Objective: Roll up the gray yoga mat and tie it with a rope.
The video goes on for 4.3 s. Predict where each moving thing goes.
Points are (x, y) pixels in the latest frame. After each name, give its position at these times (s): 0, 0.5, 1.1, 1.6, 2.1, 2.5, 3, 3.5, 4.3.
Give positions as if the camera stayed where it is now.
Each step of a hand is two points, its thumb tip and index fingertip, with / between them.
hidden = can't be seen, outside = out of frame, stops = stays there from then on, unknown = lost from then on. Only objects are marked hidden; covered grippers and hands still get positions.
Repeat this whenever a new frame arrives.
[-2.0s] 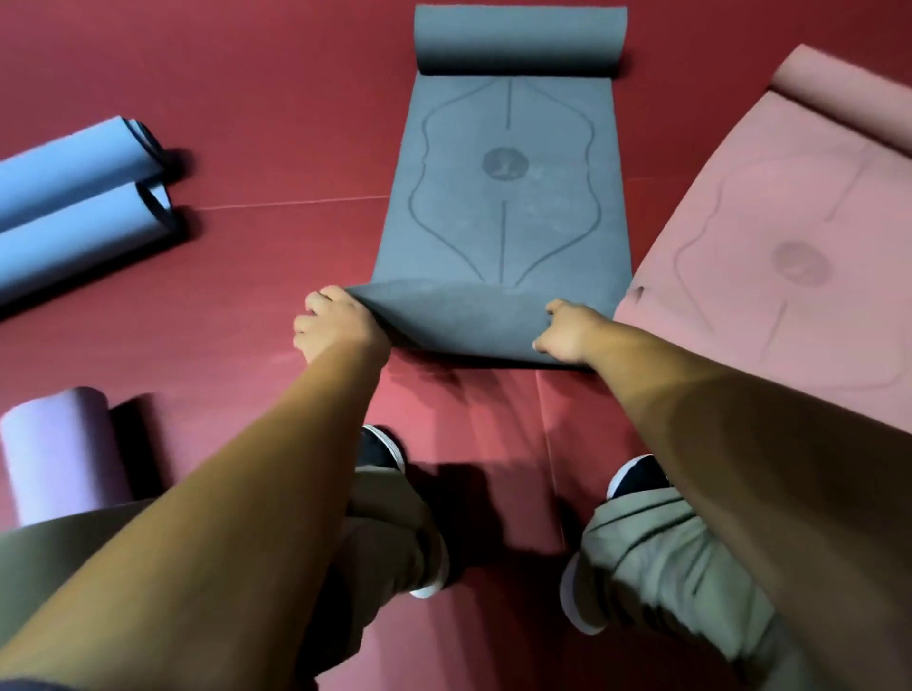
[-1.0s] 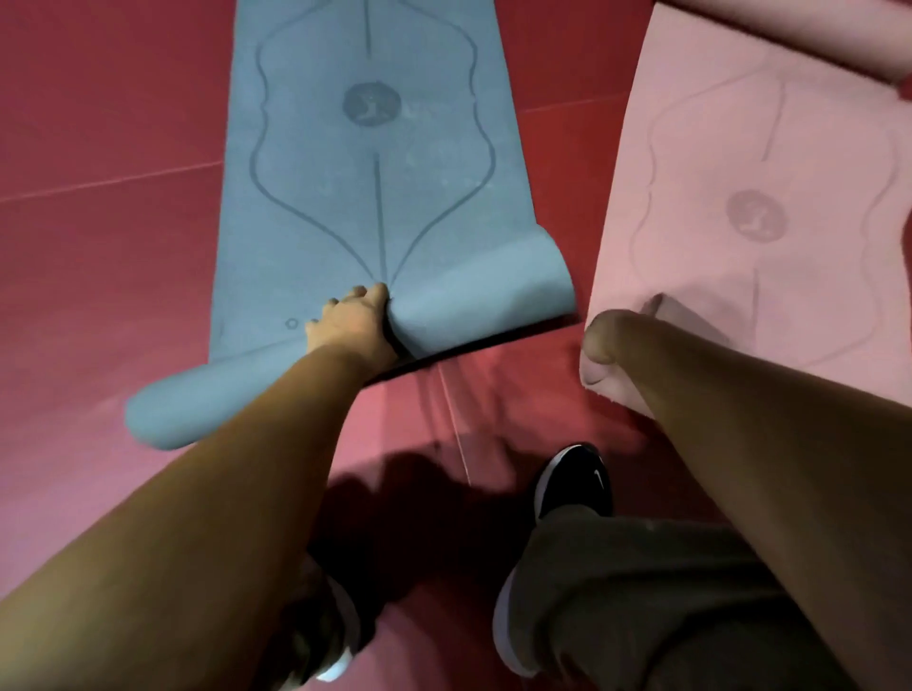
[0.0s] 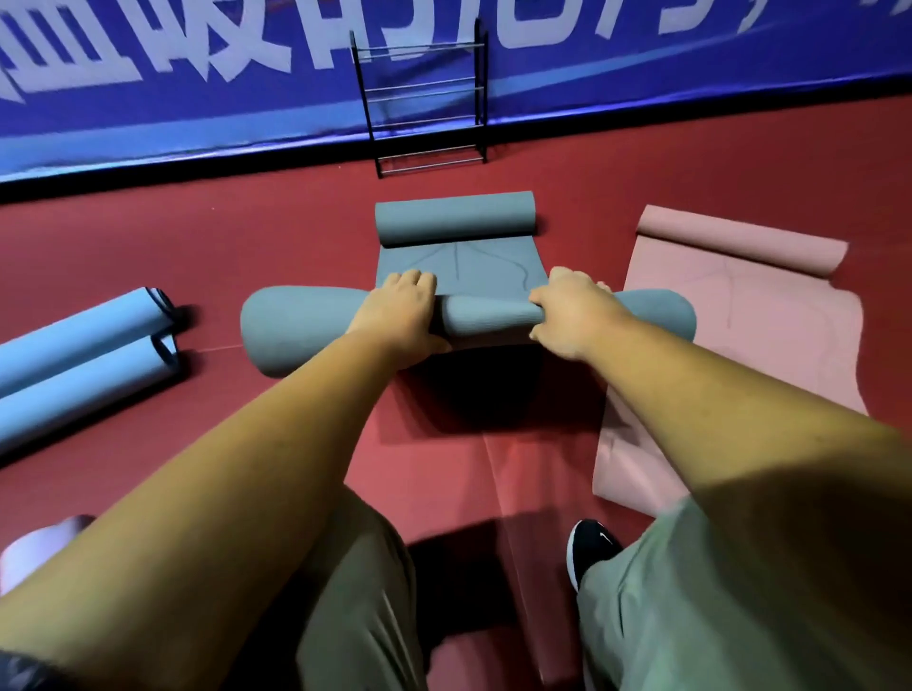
gray yoga mat: (463, 292) (455, 313) (458, 317) (454, 319) stops
left hand: (448, 349)/(429, 298) (435, 348)/(423, 324) (435, 376)/(405, 329) (404, 382)/(382, 350) (381, 398)/(365, 357) (392, 367)/(367, 335) (389, 401)/(377, 386) (402, 400)/(394, 362) (412, 407)/(400, 372)
right hand: (543, 328)/(543, 322) (499, 363)/(507, 329) (496, 370)/(525, 339) (499, 383)/(517, 359) (492, 382)/(501, 365) (496, 377)/(503, 359) (498, 392)/(510, 360) (519, 395)/(535, 372) (520, 384)/(506, 374)

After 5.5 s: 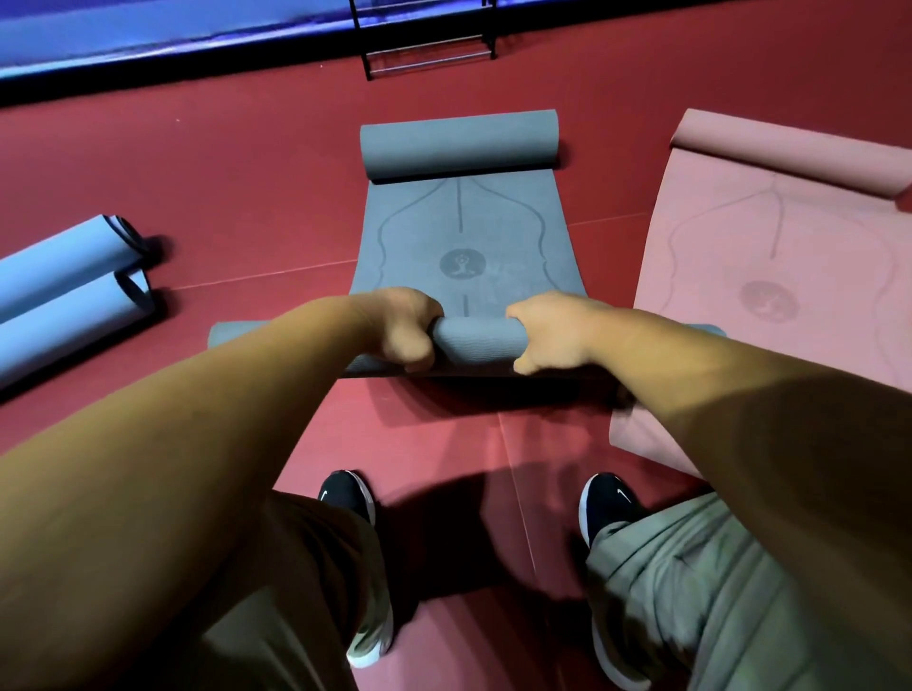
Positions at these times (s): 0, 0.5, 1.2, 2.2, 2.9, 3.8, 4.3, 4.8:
left hand: (411, 365)/(425, 348) (440, 369)/(437, 340) (457, 361)/(450, 323) (456, 355)/(445, 312) (442, 371)/(447, 331) (444, 371)/(442, 318) (438, 380)/(440, 335) (429, 378)/(422, 336)
right hand: (518, 371)/(522, 337) (520, 370)/(522, 326) (510, 375)/(514, 323) (516, 354)/(512, 306) (505, 379)/(514, 330) (508, 370)/(508, 311) (505, 371)/(511, 313) (504, 372)/(532, 328)

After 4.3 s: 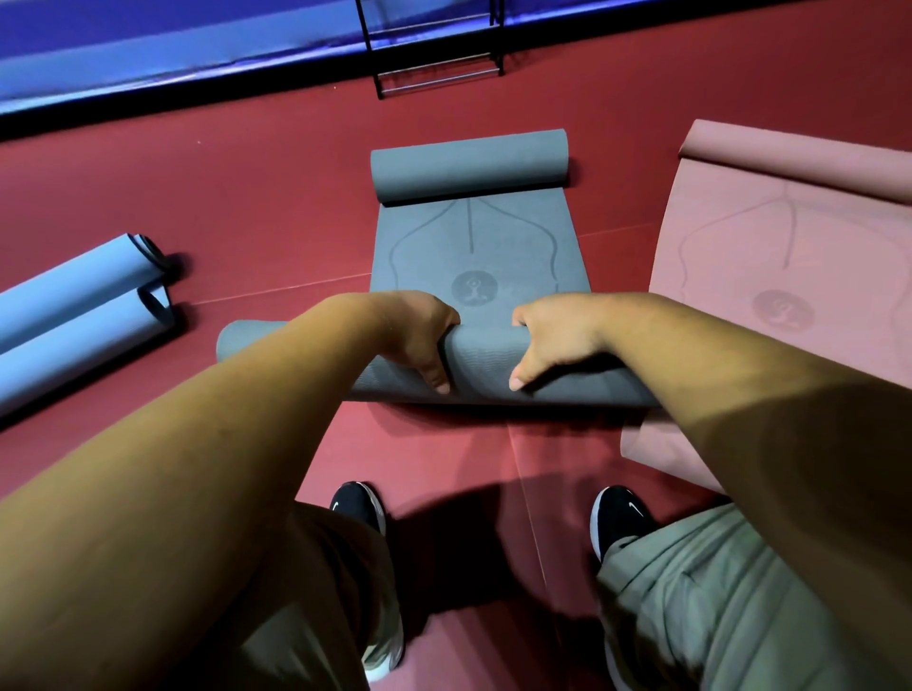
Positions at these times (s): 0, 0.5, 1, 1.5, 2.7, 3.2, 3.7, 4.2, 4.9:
left hand: (445, 393)/(447, 348) (437, 391)/(430, 350) (453, 369)/(442, 334) (452, 381)/(446, 344) (457, 376)/(461, 341) (465, 379)/(460, 342) (462, 371)/(453, 345) (461, 369)/(454, 336) (444, 377)/(458, 349)
right hand: (511, 384)/(517, 326) (510, 384)/(537, 341) (507, 356)/(524, 345) (519, 388)/(525, 334) (513, 386)/(516, 358) (522, 381)/(520, 367) (509, 367)/(503, 340) (509, 372)/(514, 341) (503, 370)/(500, 337)

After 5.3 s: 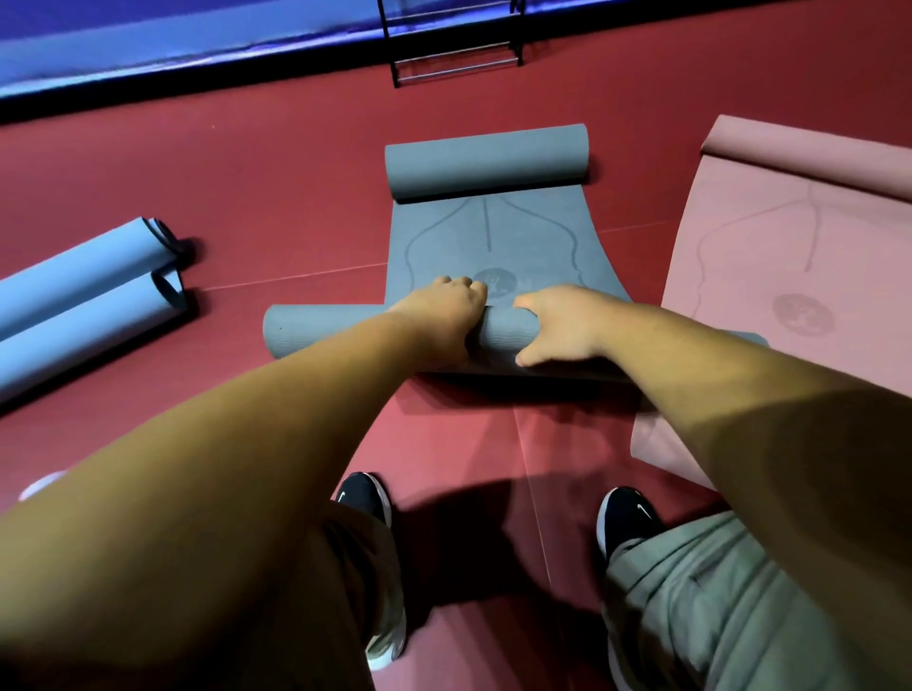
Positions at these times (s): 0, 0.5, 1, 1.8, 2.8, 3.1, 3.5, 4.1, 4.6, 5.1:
gray yoga mat: (497, 289) (499, 290) (485, 291) (481, 295) (483, 301) (502, 307) (490, 307) (498, 309) (502, 305) (495, 301)
left hand: (474, 354)/(469, 314) (469, 346)/(465, 307) (457, 361)/(455, 327) (453, 364)/(451, 326) (450, 372)/(443, 335) (470, 379)/(469, 307) (470, 372)/(453, 328) (470, 358)/(464, 306) (477, 358)/(467, 305) (470, 357)/(459, 305)
right hand: (520, 365)/(530, 333) (519, 356)/(522, 322) (509, 375)/(510, 302) (503, 373)/(505, 310) (514, 375)/(522, 308) (527, 370)/(538, 333) (520, 381)/(524, 303) (530, 367)/(528, 309) (534, 362)/(538, 308) (523, 369)/(528, 286)

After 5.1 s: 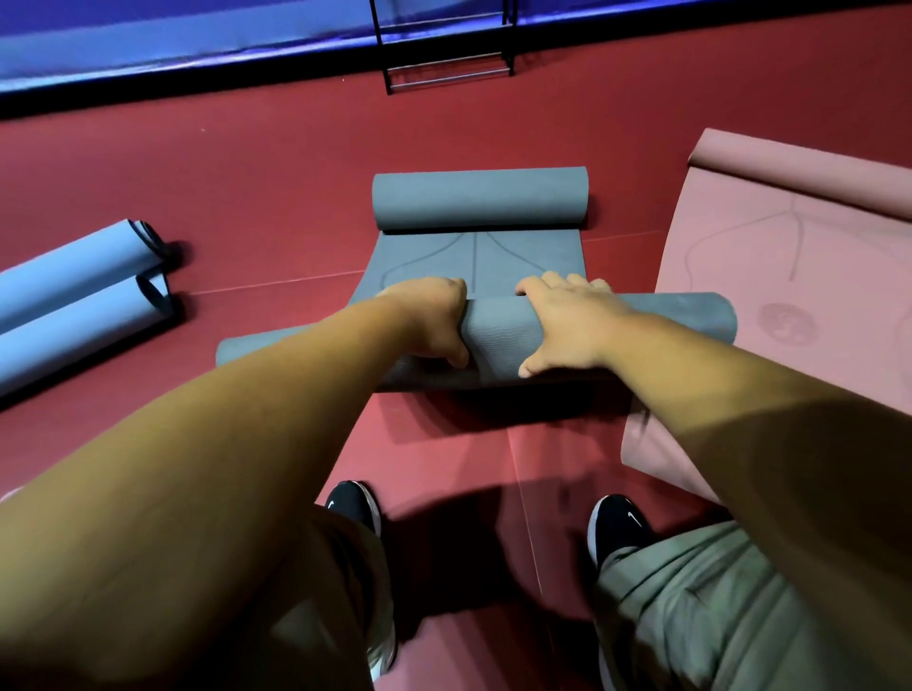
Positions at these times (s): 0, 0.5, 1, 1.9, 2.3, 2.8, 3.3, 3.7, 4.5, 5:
left hand: (463, 365)/(452, 313) (471, 374)/(470, 301) (473, 360)/(455, 323) (474, 357)/(451, 319) (477, 361)/(468, 300) (469, 357)/(452, 308) (470, 361)/(459, 307) (474, 367)/(458, 310) (463, 362)/(452, 296) (462, 362)/(455, 312)
right hand: (516, 377)/(521, 294) (528, 373)/(537, 310) (523, 366)/(533, 292) (528, 362)/(537, 289) (523, 366)/(538, 304) (526, 357)/(534, 295) (520, 370)/(528, 292) (521, 362)/(512, 296) (520, 366)/(517, 295) (520, 380)/(519, 286)

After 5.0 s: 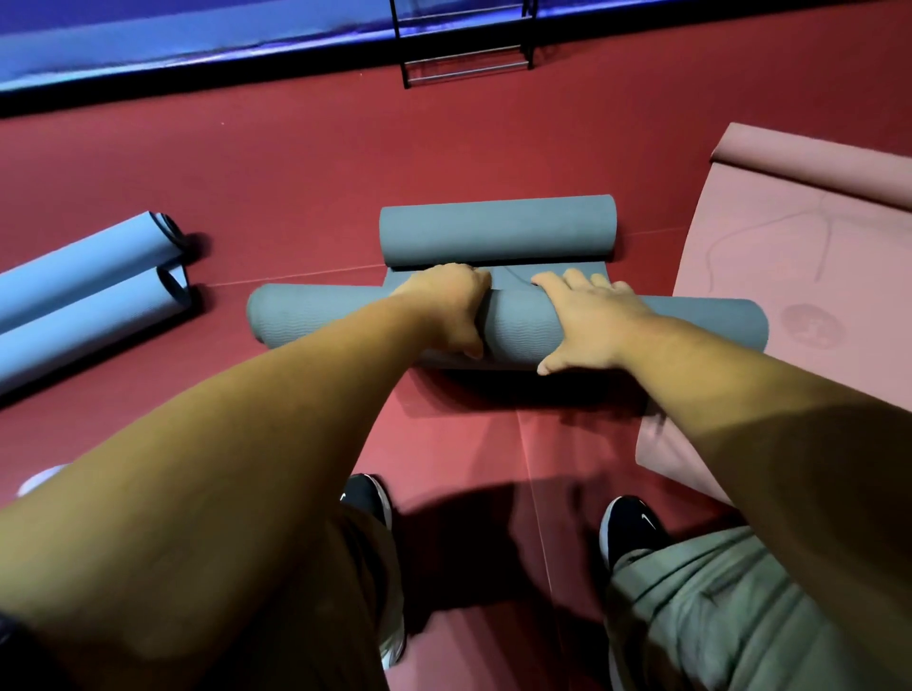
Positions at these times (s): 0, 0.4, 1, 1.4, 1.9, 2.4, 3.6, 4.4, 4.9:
left hand: (477, 358)/(471, 308) (478, 375)/(479, 289) (479, 359)/(477, 302) (486, 369)/(479, 286) (493, 353)/(477, 304) (483, 361)/(477, 293) (481, 357)/(482, 288) (480, 363)/(465, 305) (480, 382)/(482, 294)
right hand: (535, 377)/(536, 282) (530, 374)/(538, 296) (534, 378)/(542, 301) (526, 367)/(533, 290) (528, 374)/(529, 293) (519, 365)/(525, 296) (522, 384)/(529, 288) (511, 379)/(522, 286) (521, 382)/(535, 307)

